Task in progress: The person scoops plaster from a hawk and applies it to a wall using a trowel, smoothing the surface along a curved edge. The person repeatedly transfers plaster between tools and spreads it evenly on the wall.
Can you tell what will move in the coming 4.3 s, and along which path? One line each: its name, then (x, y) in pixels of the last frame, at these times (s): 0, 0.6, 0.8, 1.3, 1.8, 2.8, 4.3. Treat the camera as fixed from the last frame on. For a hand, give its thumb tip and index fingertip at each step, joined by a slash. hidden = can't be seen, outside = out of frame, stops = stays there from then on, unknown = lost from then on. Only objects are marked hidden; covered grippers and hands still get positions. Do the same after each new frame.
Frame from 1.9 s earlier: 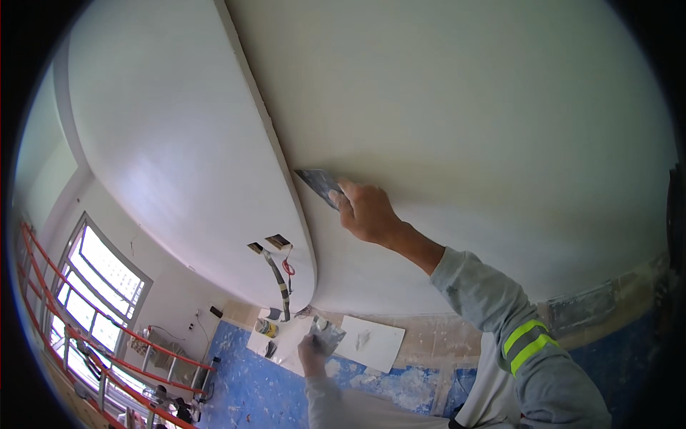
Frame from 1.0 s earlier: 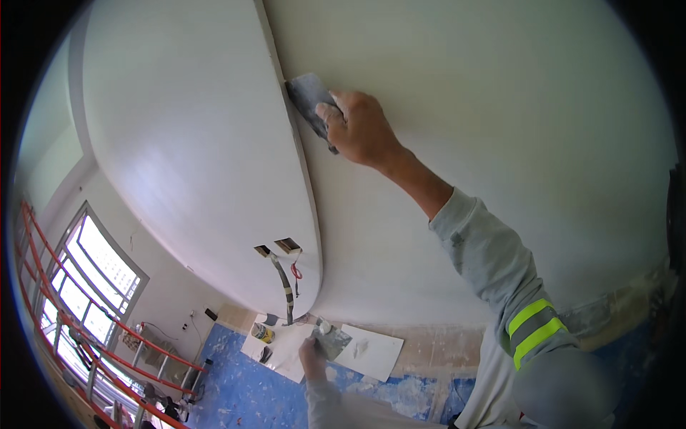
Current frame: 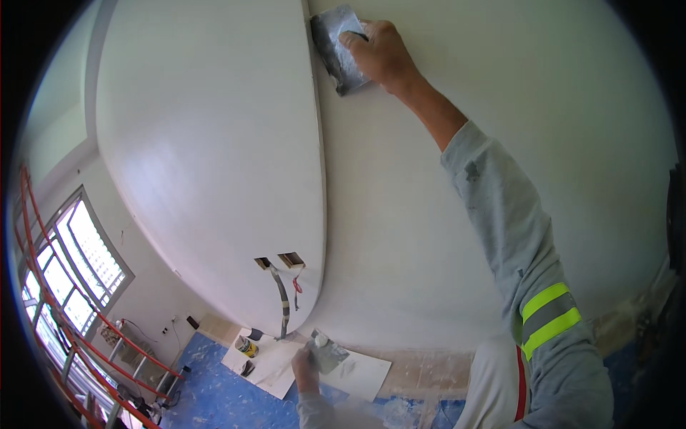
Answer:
rectangular steel plastering scraper: (342, 47) outside (368, 48) (404, 310) (403, 331) (400, 338) (383, 375)
steel scraper with plaster blob (hawk): (327, 353) (333, 350) (331, 350) (363, 337) (346, 329) (386, 350) (317, 352)
left hand: (306, 353)/(308, 351) (311, 351)/(316, 348) (314, 350)/(316, 343) (342, 336)/(347, 325) (329, 340)/(328, 329) (368, 354)/(371, 344) (306, 359)/(304, 347)
right hand: (341, 40)/(348, 48) outside outside (395, 300)/(387, 303) (407, 328)/(400, 324) (408, 342)/(381, 330) (393, 378)/(395, 377)

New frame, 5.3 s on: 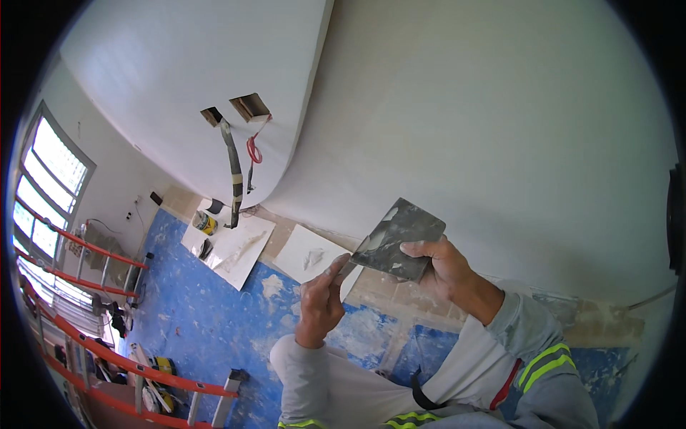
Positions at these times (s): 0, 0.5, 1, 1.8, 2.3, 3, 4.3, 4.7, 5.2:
rectangular steel plastering scraper: (400, 240) (397, 260) (407, 278) (375, 266) (307, 278) (291, 287) (306, 263) (279, 298) (283, 302)
steel scraper with plaster blob (hawk): (343, 272) (366, 274) (232, 290) (243, 289) (227, 309) (264, 299) (254, 294) (253, 297) (267, 293)
left hand: (336, 275)/(343, 256) (338, 276)/(341, 255) (220, 303)/(222, 295) (232, 305)/(226, 293) (216, 316)/(212, 307) (261, 311)/(253, 304) (242, 307)/(238, 297) (256, 310)/(247, 305) (275, 309)/(263, 300)
right hand: (406, 245)/(396, 228) (398, 270)/(380, 246) (412, 281)/(415, 277) (373, 248)/(368, 246) (294, 259)/(297, 261) (287, 271)/(283, 275) (315, 265)/(302, 262) (270, 279)/(269, 282) (278, 284)/(275, 285)

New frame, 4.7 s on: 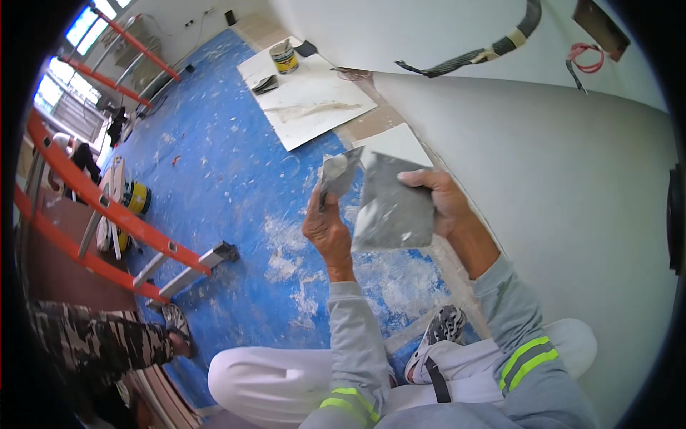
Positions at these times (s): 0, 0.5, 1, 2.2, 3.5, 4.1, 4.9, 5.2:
rectangular steel plastering scraper: (394, 204) (383, 208) (390, 157) (363, 93) (374, 86) (380, 84) stops
steel scraper with plaster blob (hawk): (339, 175) (358, 181) (345, 193) (347, 186) stops
left hand: (331, 196)/(321, 181) (354, 207)/(349, 186) (321, 183)/(325, 187) (329, 176)/(333, 180) stops
right hand: (405, 173)/(389, 173) (396, 183)/(381, 180) (406, 151)/(398, 144) (371, 90)/(368, 88) (372, 77)/(369, 71) (376, 74)/(371, 69) (380, 75)/(377, 71) (383, 74)/(379, 70)

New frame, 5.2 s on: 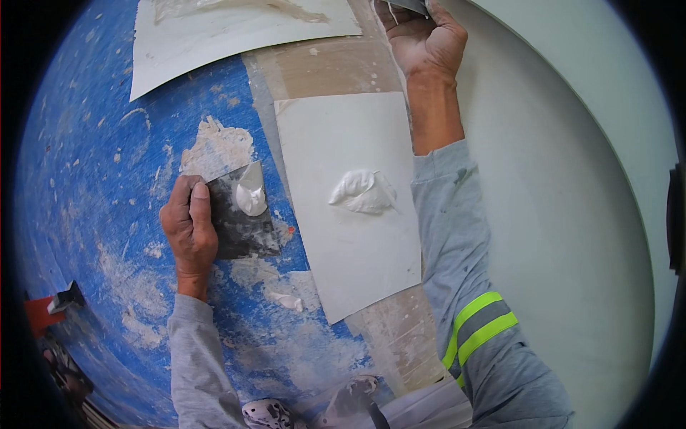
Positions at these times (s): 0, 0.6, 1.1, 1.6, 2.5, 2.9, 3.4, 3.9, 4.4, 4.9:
rectangular steel plastering scraper: (407, 5) (424, 9) (439, 15) (451, 21) (483, 35) (502, 46) (518, 66) (423, 294) (515, 319) (411, 348)
steel scraper with plaster blob (hawk): (241, 212) (241, 213) (241, 213) (239, 213) (239, 211) (241, 210) (240, 211) (245, 204) (342, 334) (377, 414)
left hand: (197, 183)/(206, 189) (197, 183)/(206, 188) (196, 185)/(205, 188) (195, 184)/(204, 188) (194, 184)/(203, 186) (194, 184)/(203, 186) (195, 185)/(205, 187) (196, 173)/(204, 174) (251, 324)/(272, 307) outside/(338, 421)
right hand: outside outside (483, 11)/outside (492, 23)/(478, 6) (530, 71)/(510, 46) (554, 90)/(529, 54) (574, 119)/(551, 80) (453, 265)/(424, 239) (493, 355)/(504, 321) (408, 357)/(403, 354)

